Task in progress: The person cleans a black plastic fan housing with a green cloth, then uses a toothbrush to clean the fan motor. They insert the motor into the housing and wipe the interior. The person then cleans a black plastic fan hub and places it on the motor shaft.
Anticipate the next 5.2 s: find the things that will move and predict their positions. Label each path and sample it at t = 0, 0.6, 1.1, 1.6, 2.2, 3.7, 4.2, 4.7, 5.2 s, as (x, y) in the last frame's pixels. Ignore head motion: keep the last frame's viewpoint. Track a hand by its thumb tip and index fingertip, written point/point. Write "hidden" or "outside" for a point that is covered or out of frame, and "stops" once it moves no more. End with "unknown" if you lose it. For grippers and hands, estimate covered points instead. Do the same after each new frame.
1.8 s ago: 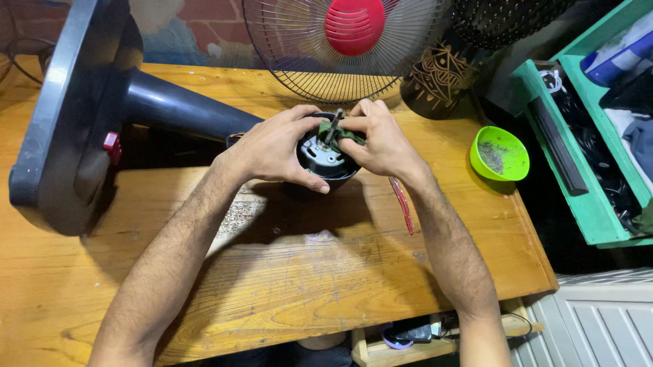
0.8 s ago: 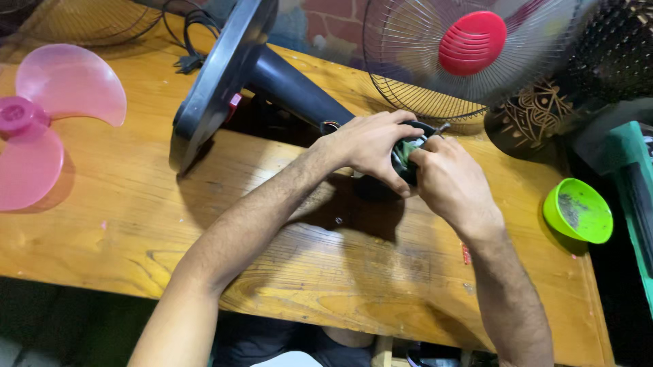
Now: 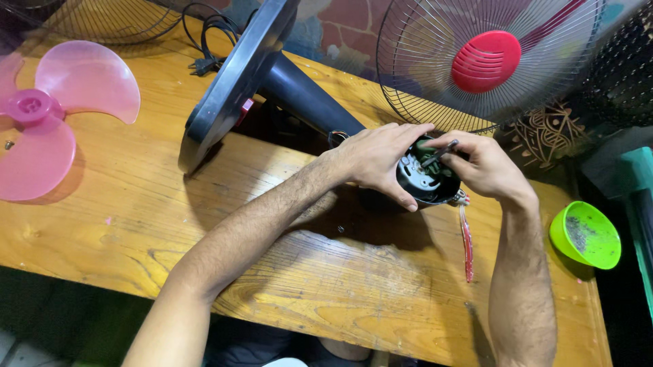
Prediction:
green cloth: (428, 156) (459, 131) hidden hidden hidden (233, 167) (124, 104) outside outside
round black slotted motor cover: hidden hidden hidden hidden (292, 133) (178, 116) (35, 54) (12, 28) outside
black fan stand with motor: (303, 96) (297, 89) (308, 104) (307, 87) (306, 79) (309, 85) stops
left hand: (412, 209)/(431, 122) (383, 180)/(395, 118) (282, 88)/(284, 62) (279, 51)/(276, 42) (272, 35)/(264, 42) (128, 116)/(126, 81) outside outside outside
right hand: (444, 161)/(426, 146) (472, 117)/(468, 116) (322, 120)/(346, 100) (306, 124)/(326, 98) (306, 115)/(329, 88) (183, 147)/(201, 144) (43, 42)/(78, 36) outside outside

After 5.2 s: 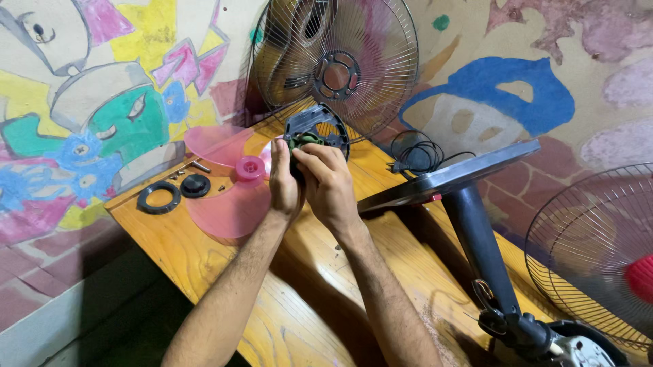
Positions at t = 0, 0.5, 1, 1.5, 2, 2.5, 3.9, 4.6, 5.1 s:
green cloth: (304, 143) (325, 149) (312, 147) (286, 165) (338, 158) (351, 137) (350, 148) (343, 170) (329, 148)
round black slotted motor cover: (316, 138) (291, 139) (297, 145) (298, 140) (303, 151) (316, 157) (313, 170) (295, 155) (313, 169)
left hand: (278, 144)/(296, 143) (252, 137)/(271, 123) (264, 144)/(289, 133) (258, 142)/(296, 135) (268, 146)/(293, 135) (324, 174)/(309, 142) (283, 139)/(304, 145) (262, 133)/(277, 143) (301, 151)/(306, 153)
right hand: (301, 166)/(296, 152) (324, 162)/(322, 148) (311, 165)/(312, 149) (289, 189)/(281, 171) (339, 155)/(343, 136) (356, 150)/(351, 134) (347, 146)/(350, 135) (339, 154)/(346, 143) (328, 159)/(327, 146)

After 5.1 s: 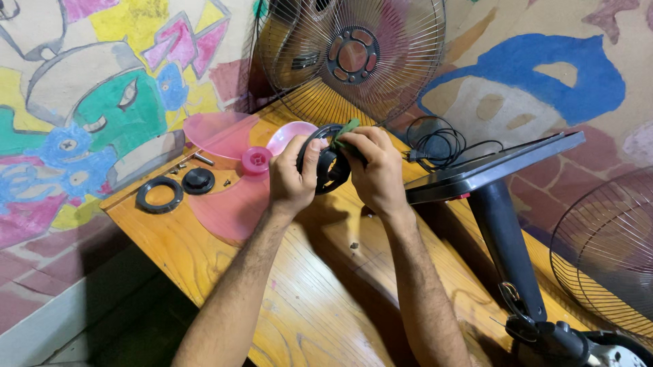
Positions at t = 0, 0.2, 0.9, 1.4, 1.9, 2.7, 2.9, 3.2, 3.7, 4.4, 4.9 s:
green cloth: (346, 138) (352, 139) (369, 128) (362, 154) (364, 150) (346, 154) (349, 151) (360, 154) (358, 158) (354, 164) (356, 174)
left hand: (315, 140)/(320, 142) (321, 144)/(323, 147) (313, 139)/(323, 145) (320, 146)/(326, 155) (316, 142)/(324, 148) (310, 141)/(317, 143) (312, 143)/(319, 146) (305, 140)/(315, 143) (316, 146)/(322, 150) stops
right hand: (344, 149)/(344, 135) (349, 151)/(349, 137) (360, 141)/(366, 129) (351, 152)/(356, 141) (361, 132)/(373, 124) (336, 151)/(337, 136) (341, 144)/(344, 132) (355, 132)/(364, 122) (349, 143)/(357, 133) (349, 138)/(357, 135) (344, 148)/(352, 145)

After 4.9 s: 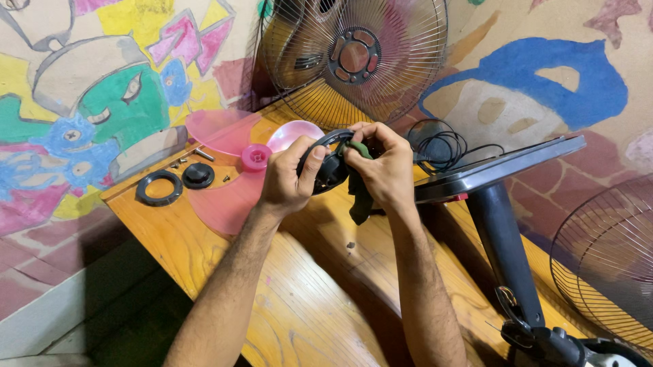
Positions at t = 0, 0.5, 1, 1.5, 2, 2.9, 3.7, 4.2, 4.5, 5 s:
green cloth: (358, 173) (356, 169) (367, 167) (363, 170) (355, 165) (326, 174) (347, 183) (337, 176) (321, 163) (317, 158)
round black slotted motor cover: (330, 161) (326, 161) (319, 160) (331, 174) (316, 149) (291, 125) (322, 144) (299, 128) (302, 120) (312, 116)
left hand: (320, 147)/(324, 153) (315, 142)/(321, 148) (298, 136)/(310, 144) (323, 148)/(327, 158) (280, 125)/(300, 139) (243, 120)/(267, 120) (292, 134)/(306, 137) (254, 128)/(278, 127) (262, 129)/(282, 124) (278, 129)/(292, 121)
right hand: (348, 148)/(355, 145) (357, 131)/(363, 119) (359, 138)/(362, 129) (348, 140)/(350, 130) (359, 132)/(364, 123) (327, 148)/(330, 138) (347, 149)/(347, 132) (341, 142)/(349, 136) (314, 153)/(316, 140) (319, 151)/(327, 138)

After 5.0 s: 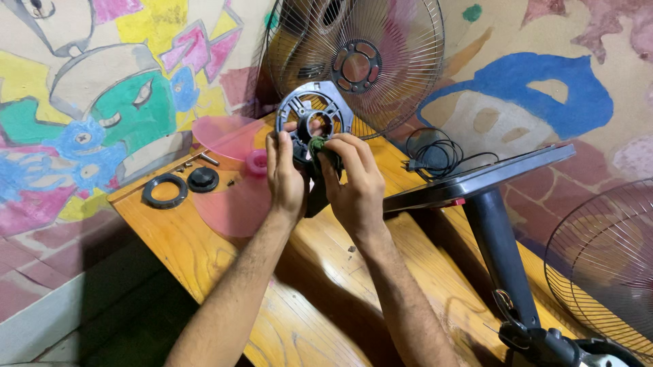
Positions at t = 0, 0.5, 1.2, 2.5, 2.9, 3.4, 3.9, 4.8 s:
green cloth: (319, 163) (326, 167) (343, 173) (340, 138) (336, 148) (360, 178) (356, 188) (352, 179)
round black slotted motor cover: (314, 122) (322, 123) (326, 127) (341, 121) (330, 121) (340, 135) (354, 157) (348, 144)
left hand: (281, 135)/(295, 127) (288, 140)/(299, 132) (304, 139)/(312, 133) (292, 157)/(325, 130) (262, 137)/(313, 120) (285, 140)/(320, 116) (334, 171)/(356, 136) (317, 162)/(335, 127)
right hand: (322, 157)/(329, 144) (317, 172)/(312, 159) (345, 155)/(344, 143) (319, 177)/(316, 155) (326, 186)/(312, 166) (362, 159)/(367, 143) (364, 144)/(372, 136) (356, 152)/(368, 143)

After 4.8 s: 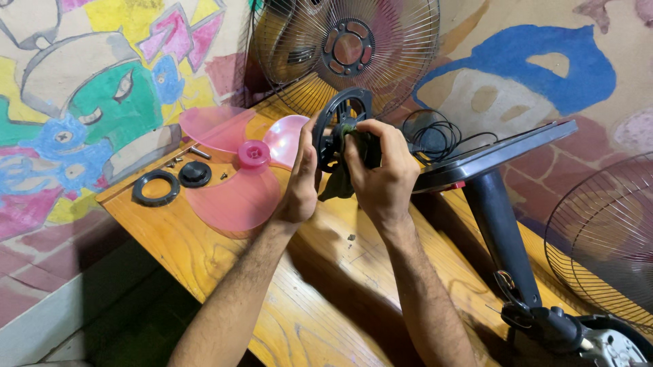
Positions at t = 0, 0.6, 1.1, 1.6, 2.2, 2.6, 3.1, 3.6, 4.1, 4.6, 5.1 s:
green cloth: (345, 165) (324, 162) (321, 158) (346, 149) (352, 157) (347, 158) (352, 176) (339, 142) (351, 163) (338, 170) (340, 174)
round black slotted motor cover: (339, 128) (331, 115) (317, 110) (314, 111) (337, 129) (340, 126) (338, 125) (331, 118) (347, 127) (332, 116) (326, 110)
left hand: (308, 150)/(326, 111) (302, 151)/(311, 105) (280, 146)/(301, 104) (251, 130)/(291, 104) (318, 142)/(326, 116) (319, 147)/(324, 118) (317, 147)/(320, 119) (324, 153)/(322, 112) (333, 152)/(342, 125) (319, 153)/(319, 118) (315, 147)/(315, 114)
right hand: (348, 137)/(360, 127) (324, 153)/(331, 132) (324, 145)/(331, 133) (350, 133)/(358, 121) (355, 138)/(356, 121) (355, 134)/(365, 123) (355, 142)/(360, 129) (334, 140)/(337, 125) (363, 127)/(365, 121) (351, 134)/(341, 129) (351, 139)/(343, 134)

